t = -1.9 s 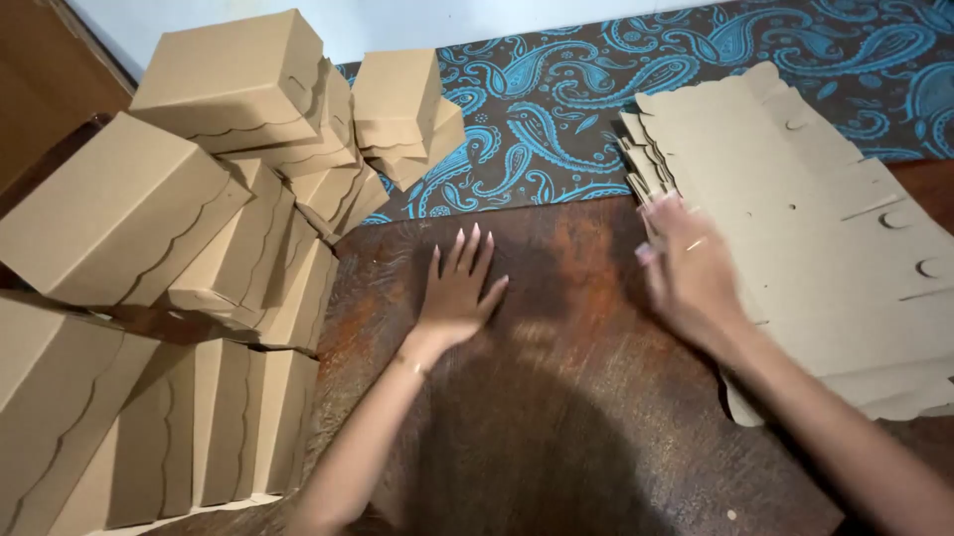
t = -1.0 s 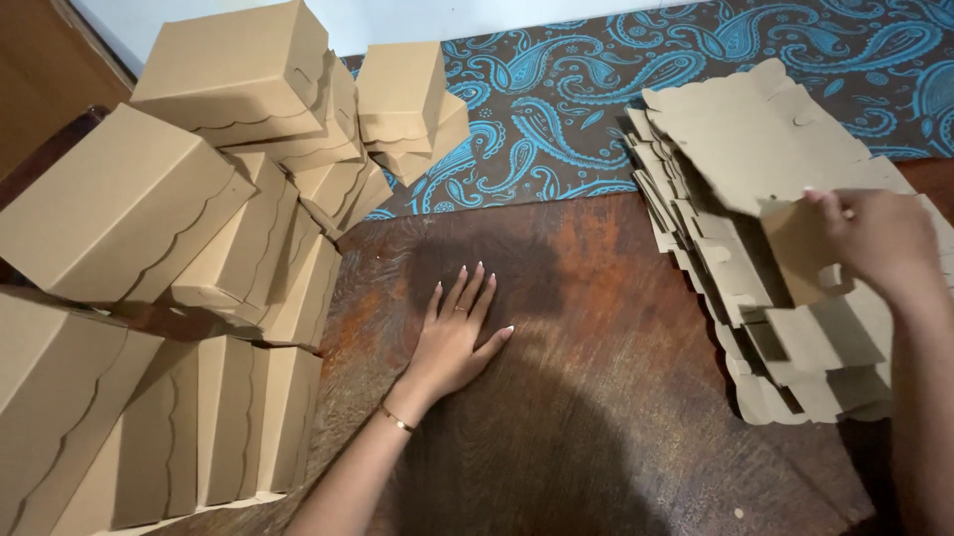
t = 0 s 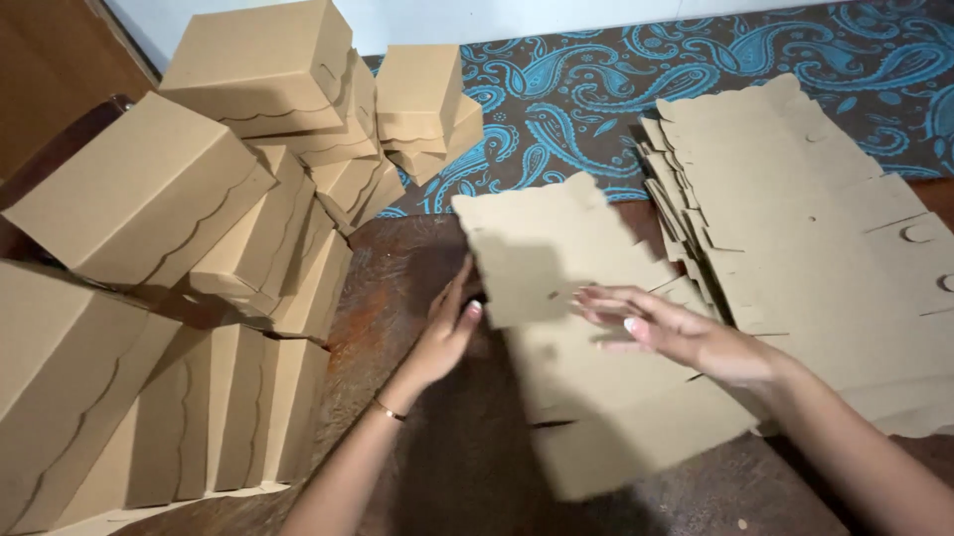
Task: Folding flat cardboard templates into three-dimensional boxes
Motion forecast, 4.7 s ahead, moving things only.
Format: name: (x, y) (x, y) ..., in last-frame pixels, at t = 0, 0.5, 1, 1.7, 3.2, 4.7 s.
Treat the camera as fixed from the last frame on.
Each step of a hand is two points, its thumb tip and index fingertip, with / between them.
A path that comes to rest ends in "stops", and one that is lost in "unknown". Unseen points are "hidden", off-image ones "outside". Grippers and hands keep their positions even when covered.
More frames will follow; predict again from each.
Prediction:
brown cardboard box template: (589, 320) (566, 309) (559, 299) (557, 241) (545, 242) (540, 235)
left hand: (476, 305)/(467, 260) (478, 306)/(489, 266) (546, 431)/(566, 351) (504, 343)/(501, 322) (497, 316)/(477, 310) (512, 326)/(499, 326)
right hand: (623, 318)/(579, 289) (632, 309)/(651, 266) (588, 340)/(597, 284) (600, 333)/(603, 314) (619, 320)/(629, 315) (629, 295)/(612, 291)

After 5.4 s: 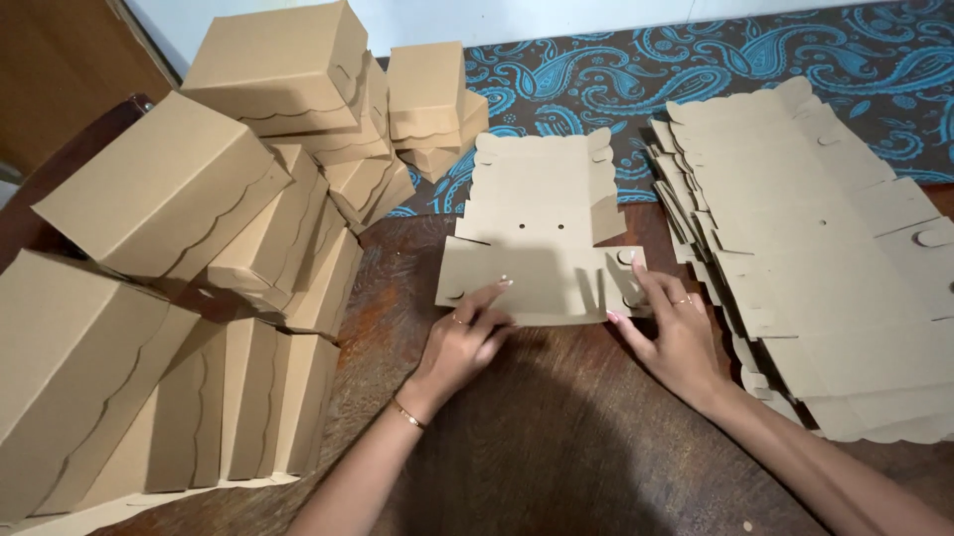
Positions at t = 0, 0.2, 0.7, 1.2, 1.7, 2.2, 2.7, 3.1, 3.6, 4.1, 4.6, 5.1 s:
brown cardboard box template: (543, 238) (546, 240) (551, 243) (551, 252) (551, 252) (557, 258) (552, 269) (545, 267) (544, 279) (546, 278) (558, 288) (565, 292)
left hand: (517, 325)/(507, 319) (530, 332)/(526, 312) (515, 334)/(530, 330) (534, 343)/(529, 306) (532, 341)/(520, 276) (547, 388)/(548, 319) (530, 328)/(524, 303) (535, 336)/(449, 268) (534, 407)/(535, 296) (538, 408)/(527, 293) (517, 323)/(507, 331) (523, 327)/(509, 346)
right hand: (615, 320)/(632, 271) (615, 321)/(610, 301) (613, 334)/(599, 330) (591, 344)/(596, 316) (597, 346)/(605, 288) (576, 408)/(560, 328) (600, 334)/(599, 312) (596, 326)/(644, 253) (580, 404)/(571, 308) (589, 379)/(583, 296) (617, 327)/(617, 333) (629, 310)/(636, 302)

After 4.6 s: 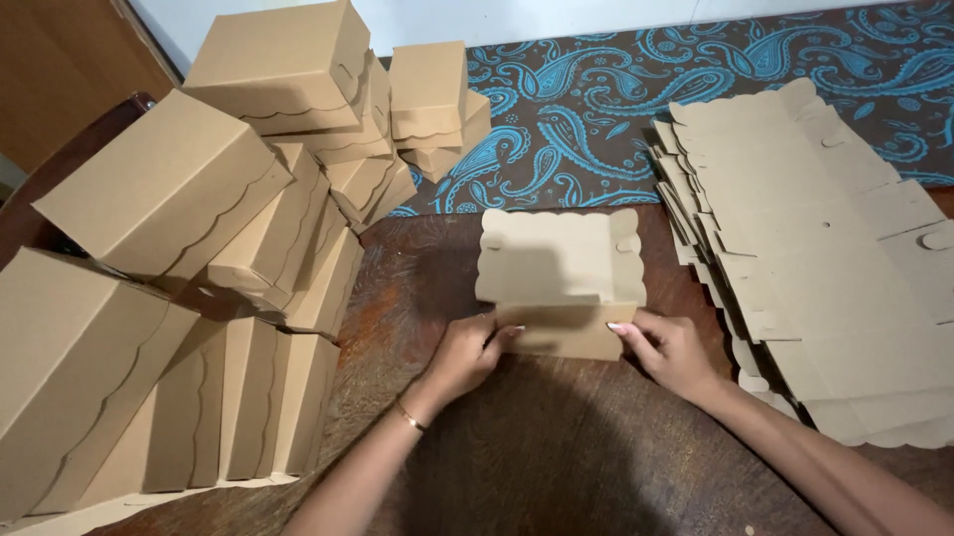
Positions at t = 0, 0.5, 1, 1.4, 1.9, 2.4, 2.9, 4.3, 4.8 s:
brown cardboard box template: (560, 290) (567, 293) (564, 295) (563, 291) (572, 299) (571, 298) (570, 295) (565, 317) (562, 320)
left hand: (519, 325)/(509, 333) (525, 328)/(511, 348) (531, 327)/(500, 292) (530, 322)/(477, 259) (552, 347)/(519, 287) (553, 354)/(508, 266) (558, 388)/(522, 277) (555, 389)/(498, 262) (553, 404)/(507, 269)
right hand: (619, 330)/(619, 336) (632, 312)/(639, 304) (619, 310)/(632, 294) (620, 310)/(627, 293) (636, 309)/(626, 292) (625, 307)/(613, 270) (587, 378)/(611, 263) (596, 385)/(599, 318) (591, 387)/(593, 321)

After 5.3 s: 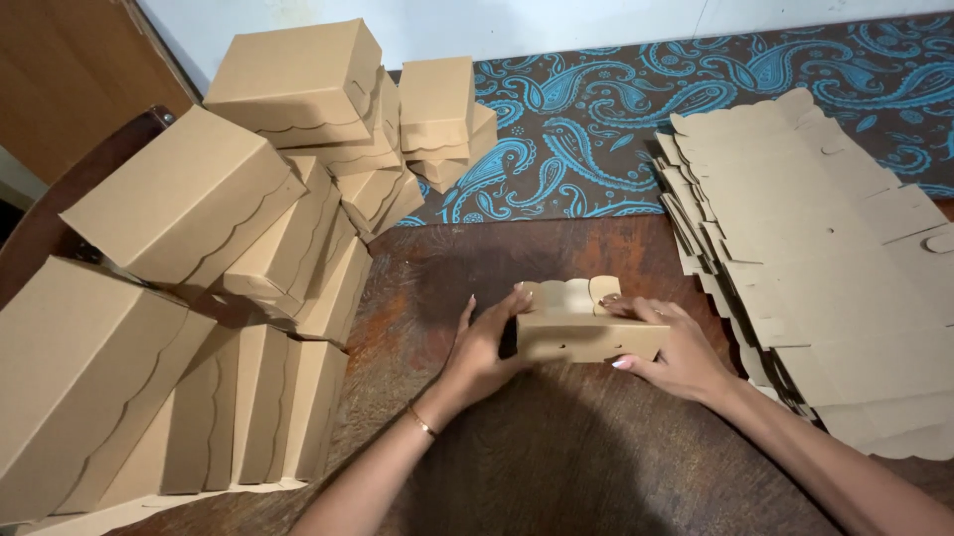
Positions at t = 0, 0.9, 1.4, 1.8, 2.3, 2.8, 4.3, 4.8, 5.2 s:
brown cardboard box template: (581, 325) (574, 291) (568, 292) (573, 296) (585, 366) (588, 338) (596, 261) (591, 260) (575, 257)
left hand: (542, 364)/(521, 289) (528, 334)/(511, 315) (552, 359)/(525, 284) (535, 351)/(537, 304) (529, 349)/(529, 321) (556, 442)/(565, 343) (534, 361)/(551, 312) (548, 372)/(514, 293) (505, 318)/(528, 288)
right hand: (608, 366)/(613, 306) (612, 336)/(632, 282) (596, 353)/(599, 288) (621, 345)/(615, 287) (624, 339)/(622, 332) (642, 307)/(648, 297) (646, 314)/(636, 292) (690, 279)/(667, 281) (617, 311)/(614, 276)

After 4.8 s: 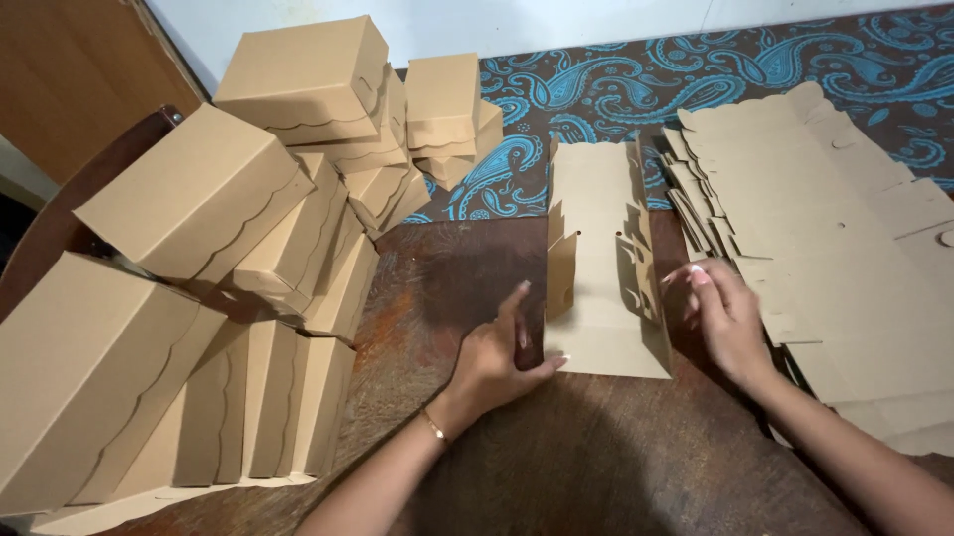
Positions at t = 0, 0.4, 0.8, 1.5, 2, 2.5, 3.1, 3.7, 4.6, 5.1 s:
brown cardboard box template: (599, 256) (583, 253) (569, 202) (560, 162) (589, 190) (598, 158) (590, 155) (595, 152) (593, 164) (626, 159)
left hand: (556, 368)/(522, 289) (513, 314)/(536, 284) (516, 245)/(536, 240) (533, 160)/(521, 150) (511, 154)/(513, 137) (614, 195)/(614, 152) (620, 197)/(608, 151) (623, 204)/(614, 159) (636, 221)/(639, 168) (641, 221)/(647, 181)
right hand: (700, 274)/(676, 277) (625, 307)/(622, 272) (581, 222)/(572, 162) (628, 166)/(598, 165) (679, 155)/(681, 163) (679, 167)/(684, 172) (676, 174)/(677, 183) (674, 178)/(673, 195) (651, 207)/(701, 97) (694, 175)/(756, 82)

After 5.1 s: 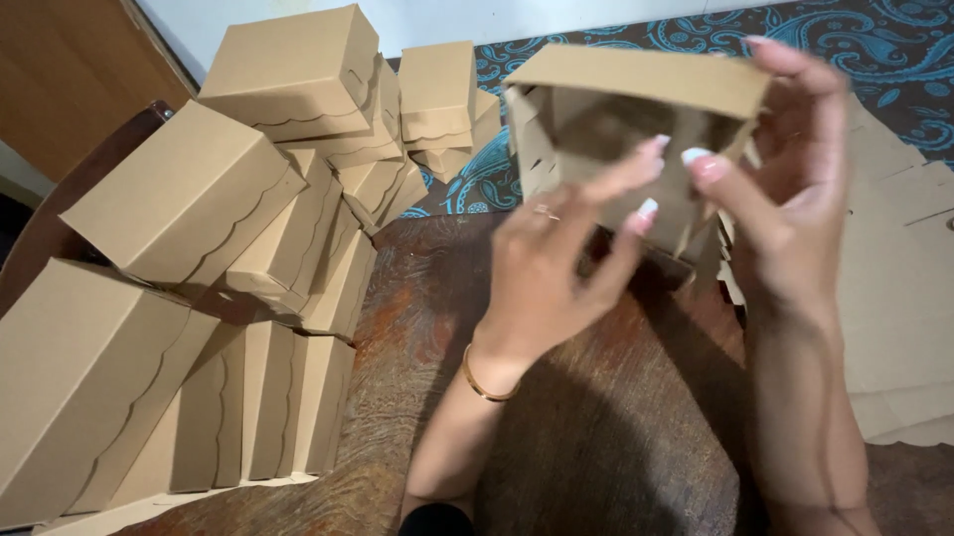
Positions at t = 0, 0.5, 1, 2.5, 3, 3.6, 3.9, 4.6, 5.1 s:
brown cardboard box template: (626, 149) (673, 230) (617, 129) (629, 182) (607, 177) (609, 166) (603, 164) (600, 164) (618, 168)
left hand: (642, 214)/(648, 172) (593, 231)/(512, 84) (620, 186)/(526, 97) (601, 238)/(604, 206) (595, 197)/(572, 213) (597, 198)/(576, 221) (600, 205)/(578, 206) (612, 209)/(557, 138) (642, 230)/(563, 100)
right hand: (698, 164)/(765, 64) (873, 108)/(841, 30) (681, 181)/(685, 172) (689, 176)/(681, 168) (643, 193)/(652, 169) (619, 212)/(648, 174) (616, 221)/(645, 181) (664, 230)/(647, 187) (674, 212)/(679, 182)

